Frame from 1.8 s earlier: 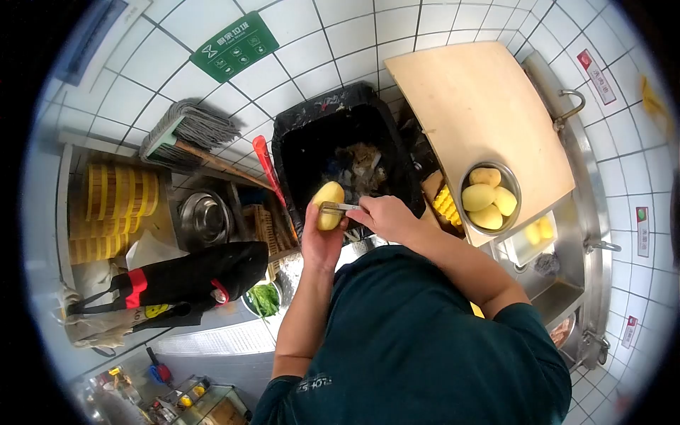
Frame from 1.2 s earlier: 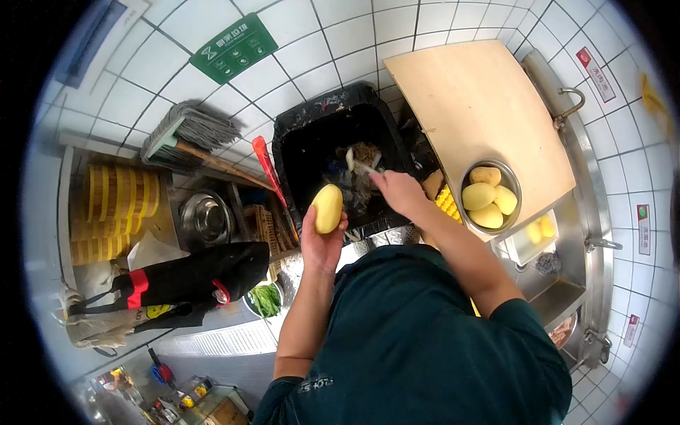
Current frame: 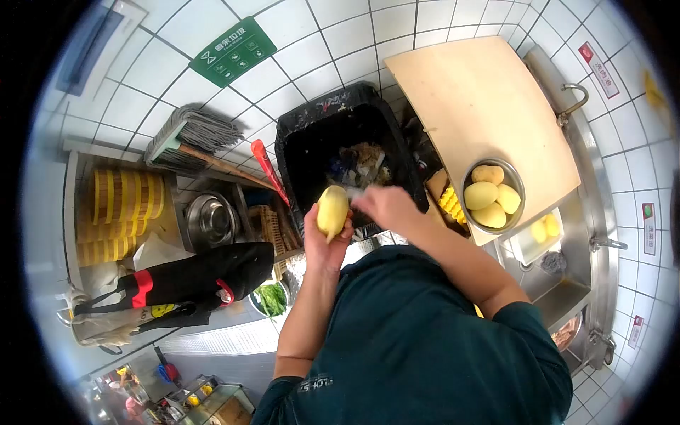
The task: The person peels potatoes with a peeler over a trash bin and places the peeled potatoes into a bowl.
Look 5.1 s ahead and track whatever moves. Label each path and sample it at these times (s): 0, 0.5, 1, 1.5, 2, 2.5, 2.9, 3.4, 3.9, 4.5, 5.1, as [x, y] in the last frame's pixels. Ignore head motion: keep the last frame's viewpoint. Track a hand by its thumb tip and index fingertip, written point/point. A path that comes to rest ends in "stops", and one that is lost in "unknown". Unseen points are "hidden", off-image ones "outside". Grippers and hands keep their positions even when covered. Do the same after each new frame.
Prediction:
metal peeler: [354, 193] [342, 185] [359, 165] [356, 175] [347, 181] [456, 187] [524, 238] [535, 247] [535, 236] [535, 264] [535, 254]
oval yellow potato: [333, 210] [331, 202] [336, 201] [337, 204] [337, 205] [358, 198] [470, 189] [492, 180] stops
left hand: [312, 205]/[336, 199] [335, 215]/[330, 185] [343, 215]/[327, 188] [344, 223]/[324, 194] [342, 221]/[325, 195] [380, 207]/[370, 189] [499, 205]/[495, 180] [511, 195]/[515, 187] [473, 164]/[472, 149] [504, 182]/[509, 169] [496, 187]/[490, 169]
right hand: [355, 200]/[370, 202] [356, 191]/[375, 197] [369, 173]/[382, 184] [364, 179]/[385, 189] [356, 192]/[377, 197] [466, 199]/[464, 214] [526, 249]/[515, 256] [537, 258]/[527, 265] [538, 246]/[528, 255] [536, 274]/[525, 278] [537, 264]/[525, 271]

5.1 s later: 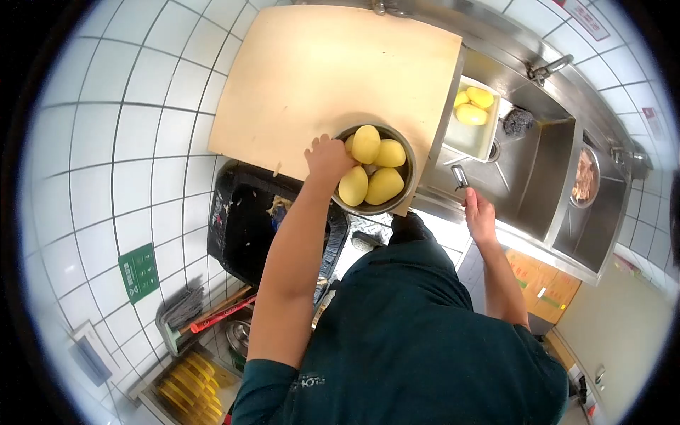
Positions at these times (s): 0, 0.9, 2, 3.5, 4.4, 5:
metal peeler: [460, 177] [449, 185] [449, 184] [266, 315] [264, 328] [243, 283]
long yellow potato: [350, 147] [352, 144] [340, 142] [268, 305] [264, 316] [258, 317]
left hand: [358, 164]/[340, 152] [365, 167]/[345, 143] [351, 149]/[335, 145] [252, 317]/[251, 304] [249, 327]/[252, 313] [243, 328]/[245, 314]
right hand: [468, 189]/[466, 200] [457, 197]/[455, 209] [457, 195]/[456, 207] [270, 318]/[280, 301] [268, 330]/[272, 313] [246, 285]/[269, 277]

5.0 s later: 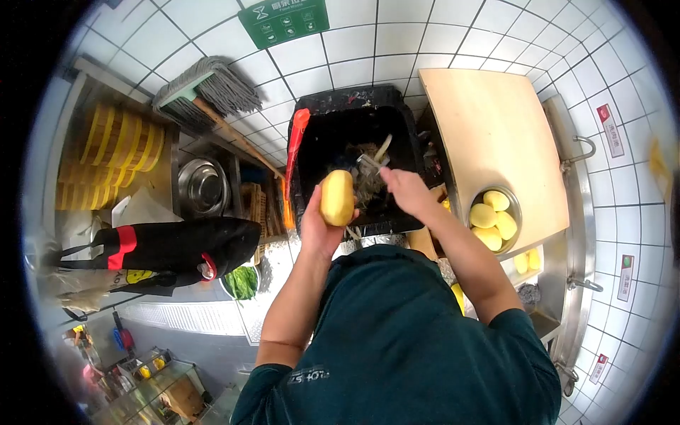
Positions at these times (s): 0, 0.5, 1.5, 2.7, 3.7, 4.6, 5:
metal peeler: [371, 163] [373, 162] [361, 194] [377, 172] [378, 168] [382, 162] [376, 170]
long yellow potato: [338, 198] [342, 198] [339, 201] [349, 205] stops
left hand: [317, 186]/[338, 179] [322, 186]/[342, 181] [321, 191]/[339, 186] [334, 193]/[354, 192] stops
right hand: [383, 168]/[390, 188] [383, 169]/[391, 183] [368, 198]/[381, 205] [383, 177]/[396, 188] [386, 174]/[396, 186] [391, 173]/[402, 186] [385, 179]/[400, 188]

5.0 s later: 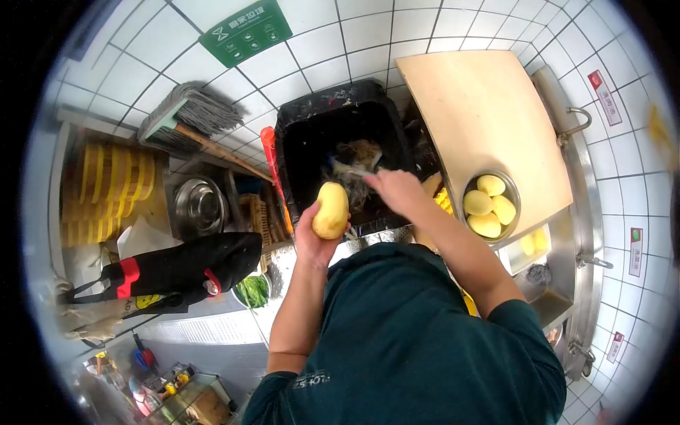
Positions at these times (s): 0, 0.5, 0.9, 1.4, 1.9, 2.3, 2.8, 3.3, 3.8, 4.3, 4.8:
metal peeler: [356, 172] [364, 168] [348, 179] [354, 174] [362, 169] [350, 180] [358, 175] [352, 175] [352, 177] [344, 209] [344, 203]
left hand: [315, 202]/[334, 194] [317, 201]/[334, 195] [315, 198]/[330, 191] [313, 198]/[332, 196] [312, 198]/[336, 197] [309, 201]/[335, 199] [332, 225]/[341, 199] [349, 238]/[331, 196] [345, 238]/[329, 204] [339, 231]/[324, 201] [333, 231]/[319, 201]
right hand: [365, 180]/[383, 187] [370, 178]/[387, 186] [358, 187]/[376, 193] [362, 180]/[380, 189] [368, 172]/[384, 184] [359, 194]/[374, 198] [371, 183]/[382, 192] [362, 181]/[382, 186] [360, 186]/[381, 187] [356, 209]/[375, 203] [355, 207]/[375, 202]

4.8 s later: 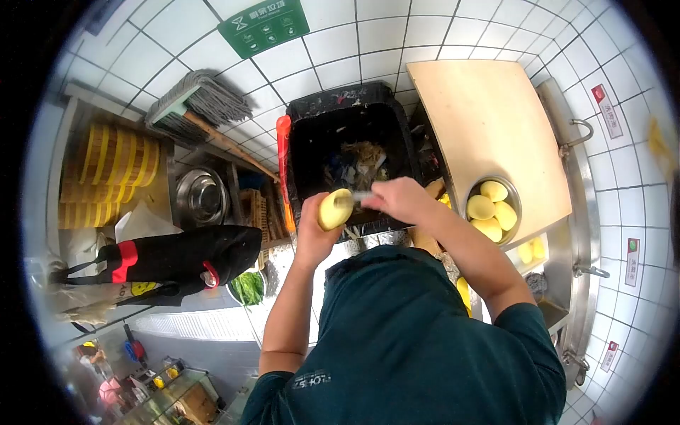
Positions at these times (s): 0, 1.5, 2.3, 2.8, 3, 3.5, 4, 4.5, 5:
metal peeler: [354, 198] [372, 171] [369, 170] [388, 163] [390, 165] [348, 197] [342, 192] [345, 194] [348, 188]
long yellow potato: [336, 209] [315, 199] [326, 202] [295, 185] [319, 199] [338, 201] [332, 205] stops
left hand: [340, 226]/[329, 195] [329, 217]/[311, 177] [297, 194]/[324, 182] [260, 186]/[292, 159] [313, 203]/[322, 177] [340, 210]/[336, 180] [332, 212]/[333, 187] [330, 212]/[329, 190] [331, 213]/[326, 186]
right hand: [365, 202]/[384, 199] [385, 179]/[389, 199] [384, 179]/[387, 199] [399, 170]/[403, 191] [401, 174]/[404, 194] [361, 200]/[380, 199] [354, 197]/[368, 201] [355, 200]/[371, 202] [359, 195]/[375, 201]

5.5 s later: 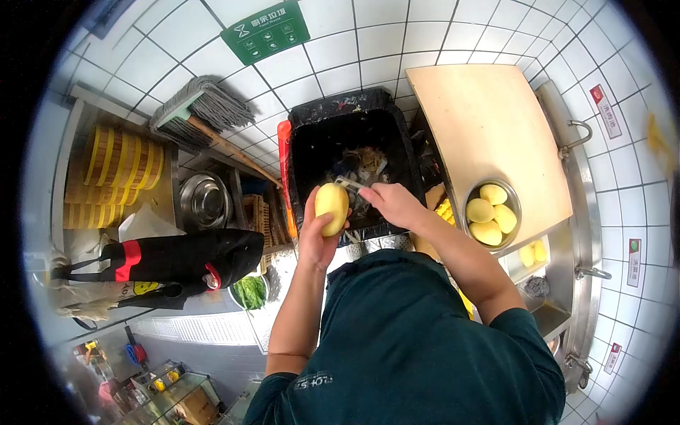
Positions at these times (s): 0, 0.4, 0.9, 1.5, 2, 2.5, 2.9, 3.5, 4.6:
metal peeler: [351, 185] [361, 178] [365, 181] [364, 173] [364, 175] [368, 174] [358, 189] [353, 196] [343, 204]
left hand: [330, 217]/[322, 187] [330, 220]/[328, 188] [327, 219]/[330, 190] [326, 219]/[326, 189] [320, 214]/[330, 195] [320, 214]/[332, 195] [327, 214]/[345, 202] [323, 208]/[343, 197] [338, 216]/[335, 190]
right hand: [362, 191]/[376, 202] [369, 184]/[384, 193] [373, 185]/[389, 196] [372, 180]/[385, 192] [375, 186]/[386, 196] [378, 184]/[388, 195] [369, 197]/[383, 203] [364, 204]/[377, 210] [358, 207]/[372, 214]

